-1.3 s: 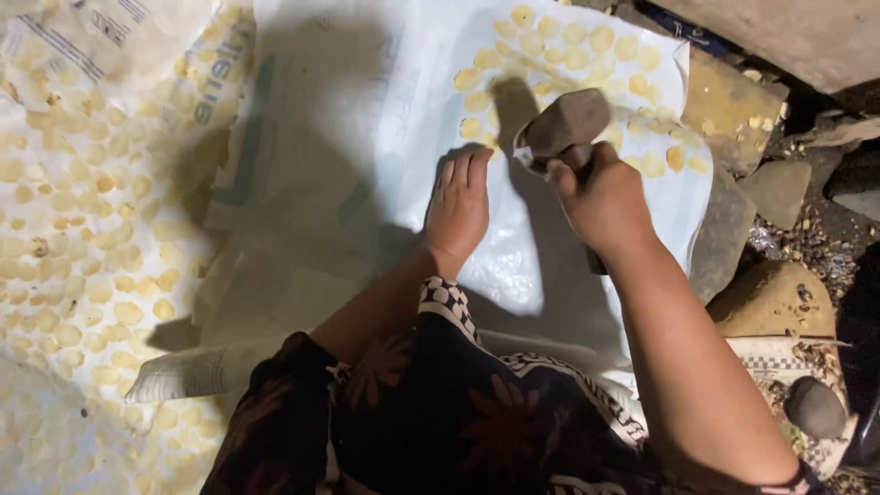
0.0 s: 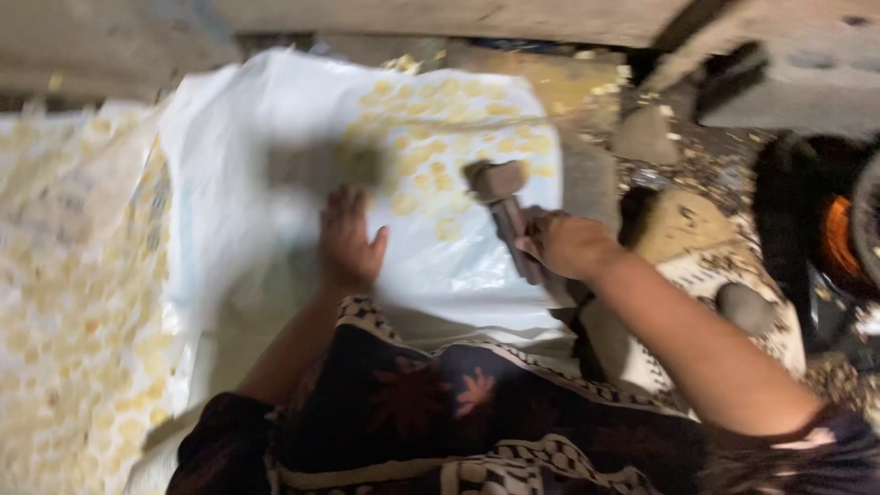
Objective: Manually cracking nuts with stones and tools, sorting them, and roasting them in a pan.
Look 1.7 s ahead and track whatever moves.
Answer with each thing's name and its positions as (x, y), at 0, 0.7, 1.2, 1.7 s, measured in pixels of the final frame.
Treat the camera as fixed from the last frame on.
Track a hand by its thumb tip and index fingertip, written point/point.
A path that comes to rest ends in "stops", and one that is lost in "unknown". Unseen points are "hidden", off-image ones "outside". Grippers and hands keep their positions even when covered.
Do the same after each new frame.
hammer with dark brown handle: (506, 209) (577, 207) stops
left hand: (385, 230)/(357, 190) (540, 282)/(552, 185) (598, 386)/(609, 322) (598, 382)/(612, 318)
right hand: (526, 233)/(550, 221) outside/(878, 347) outside outside

